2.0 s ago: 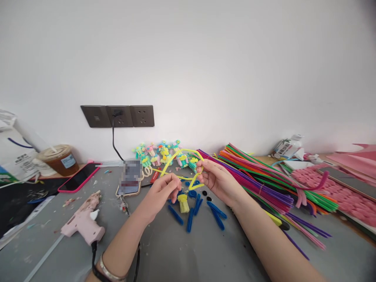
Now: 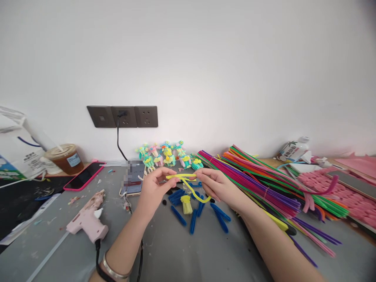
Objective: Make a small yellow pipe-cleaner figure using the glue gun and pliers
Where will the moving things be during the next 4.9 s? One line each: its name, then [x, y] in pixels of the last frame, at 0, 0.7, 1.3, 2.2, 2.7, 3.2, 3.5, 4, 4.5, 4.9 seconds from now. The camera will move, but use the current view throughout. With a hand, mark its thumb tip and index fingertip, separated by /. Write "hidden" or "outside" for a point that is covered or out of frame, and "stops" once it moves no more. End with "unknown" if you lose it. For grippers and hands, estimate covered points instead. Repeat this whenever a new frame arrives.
yellow pipe cleaner: [193, 188] [201, 169] [202, 172] [184, 194] [187, 199] [187, 197] [185, 201] [185, 195] [185, 189] [174, 178]
left hand: [179, 178]/[175, 176] [181, 179]/[176, 183] [184, 185]/[175, 190] [187, 183]/[186, 207] [191, 187]/[194, 199] [195, 188]/[197, 204] [193, 186]/[196, 200] [192, 184]/[183, 201] [192, 183]/[178, 199] [180, 174]/[172, 190]
right hand: [195, 172]/[191, 183] [217, 165]/[213, 162] [217, 159]/[223, 170] [195, 177]/[201, 182] [194, 170]/[200, 177] [192, 174]/[200, 180] [189, 180]/[196, 183] [191, 175]/[193, 183] [195, 170]/[196, 176] [244, 229]/[250, 203]

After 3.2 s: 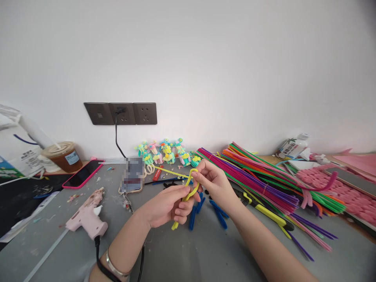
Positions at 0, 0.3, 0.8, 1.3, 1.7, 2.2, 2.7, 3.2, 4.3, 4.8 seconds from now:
yellow pipe cleaner: [187, 194] [185, 198] [184, 192] [184, 187] [174, 175] [180, 175] [181, 175] [183, 177] [181, 183] [225, 185]
short yellow pipe cleaner piece: hidden hidden hidden hidden hidden hidden hidden hidden [178, 166] [171, 173]
black and yellow pliers: [256, 208] [256, 208] [256, 208] [256, 208] [256, 208] [259, 217] [223, 220] [214, 216] [246, 202] [246, 202]
left hand: [194, 185]/[196, 201] [192, 183]/[195, 197] [192, 181]/[182, 198] [191, 180]/[178, 196] [180, 171]/[171, 188] [183, 177]/[181, 192] [181, 178]/[179, 192] [182, 181]/[181, 194] [185, 174]/[182, 181] [175, 168]/[181, 174]
right hand: [192, 171]/[200, 177] [189, 178]/[196, 180] [191, 172]/[193, 180] [195, 167]/[195, 174] [243, 225]/[249, 199] [256, 229]/[253, 227] [228, 216]/[207, 233] [211, 213]/[207, 227] [190, 163]/[188, 176] [212, 153]/[218, 167]

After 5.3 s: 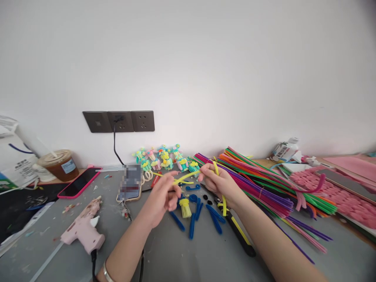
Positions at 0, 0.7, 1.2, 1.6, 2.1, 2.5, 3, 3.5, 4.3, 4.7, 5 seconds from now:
yellow pipe cleaner: [220, 186] [212, 181] [207, 180] [196, 173] [199, 171] [204, 179] [203, 173] [209, 184] [201, 174] [208, 187] [206, 189]
short yellow pipe cleaner piece: [184, 178] [195, 178] [195, 178] hidden hidden hidden hidden hidden hidden hidden hidden
left hand: [175, 175]/[178, 174] [182, 180]/[182, 182] [194, 195]/[191, 204] [192, 195]/[190, 205] [193, 196]/[188, 201] [179, 180]/[180, 185] [189, 189]/[186, 194] [184, 181]/[181, 186] [191, 194]/[188, 201] [184, 182]/[180, 187] [183, 181]/[178, 187]
right hand: [201, 167]/[201, 173] [216, 158]/[207, 180] [210, 166]/[200, 179] [187, 186]/[188, 189] [190, 183]/[190, 184] [188, 185]/[189, 185] [192, 183]/[190, 180] [190, 181]/[193, 181] [188, 184]/[188, 184] [189, 183]/[193, 185] [187, 186]/[192, 190]

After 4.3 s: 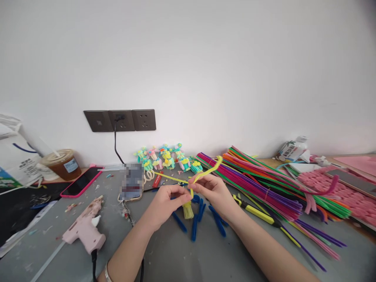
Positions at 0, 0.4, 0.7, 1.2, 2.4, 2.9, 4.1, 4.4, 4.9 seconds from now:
yellow pipe cleaner: [203, 174] [211, 188] [209, 191] [212, 182] [208, 177] [208, 185] [198, 176] [198, 185] [197, 186]
left hand: [194, 195]/[190, 202] [186, 183]/[182, 187] [185, 181]/[180, 188] [191, 188]/[183, 194] [193, 187]/[188, 195] [189, 183]/[186, 188] [195, 191]/[191, 196] [188, 182]/[184, 189] [200, 203]/[189, 210]
right hand: [190, 185]/[190, 184] [191, 184]/[195, 185] [189, 187]/[194, 191] [193, 185]/[193, 187] [193, 183]/[192, 183] [194, 182]/[198, 184] [194, 183]/[194, 184] [191, 186]/[194, 187] [191, 195]/[192, 194]

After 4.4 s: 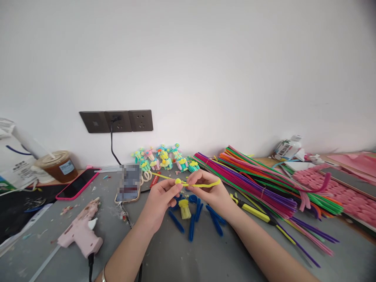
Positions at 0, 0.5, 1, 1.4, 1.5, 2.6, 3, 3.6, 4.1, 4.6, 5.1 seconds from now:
yellow pipe cleaner: [195, 185] [193, 187] [195, 187] [195, 186] [193, 189] [191, 186] [191, 192] [186, 183] [186, 189] stops
left hand: [185, 183]/[181, 189] [197, 203]/[187, 210] [183, 183]/[182, 188] [191, 192]/[188, 197] [193, 200]/[191, 206] [186, 185]/[182, 195] [192, 201]/[181, 209] [184, 183]/[181, 189] [188, 187]/[183, 196] stops
right hand: [188, 187]/[191, 187] [188, 196]/[189, 195] [187, 188]/[194, 189] [188, 189]/[191, 189] [187, 196]/[190, 194] [188, 188]/[191, 189] [189, 196]/[192, 194] [188, 185]/[194, 188] [189, 188]/[190, 189] [186, 187]/[191, 187] [186, 189]/[191, 188]

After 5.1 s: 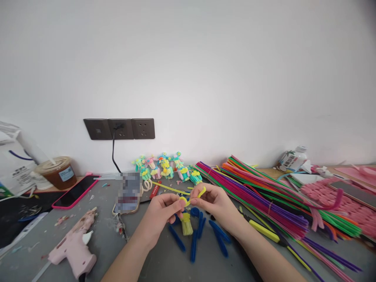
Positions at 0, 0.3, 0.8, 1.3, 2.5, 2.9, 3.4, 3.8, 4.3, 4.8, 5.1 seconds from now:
yellow pipe cleaner: [186, 201] [189, 206] [187, 192] [185, 204] [187, 207] [187, 216] [188, 221] [190, 216] [190, 207] [191, 213] [190, 217]
yellow pipe-cleaner cylinder body: [186, 224] [186, 224] [186, 224] [186, 224] [186, 224] [186, 224] [186, 224] [186, 224] [191, 231] stops
left hand: [188, 199]/[184, 209] [192, 209]/[189, 219] [188, 198]/[185, 198] [194, 205]/[185, 215] [193, 209]/[188, 217] [192, 221]/[187, 228] [196, 233]/[192, 239] [197, 228]/[192, 234] [196, 230]/[186, 223] [193, 233]/[187, 211] [194, 234]/[188, 212]
right hand: [188, 203]/[193, 201] [188, 206]/[193, 204] [193, 194]/[200, 196] [190, 204]/[194, 201] [190, 207]/[197, 203] [184, 213]/[190, 212] [183, 228]/[192, 224] [187, 221]/[194, 222] [187, 201]/[196, 205] [187, 210]/[195, 213] [186, 213]/[194, 217]

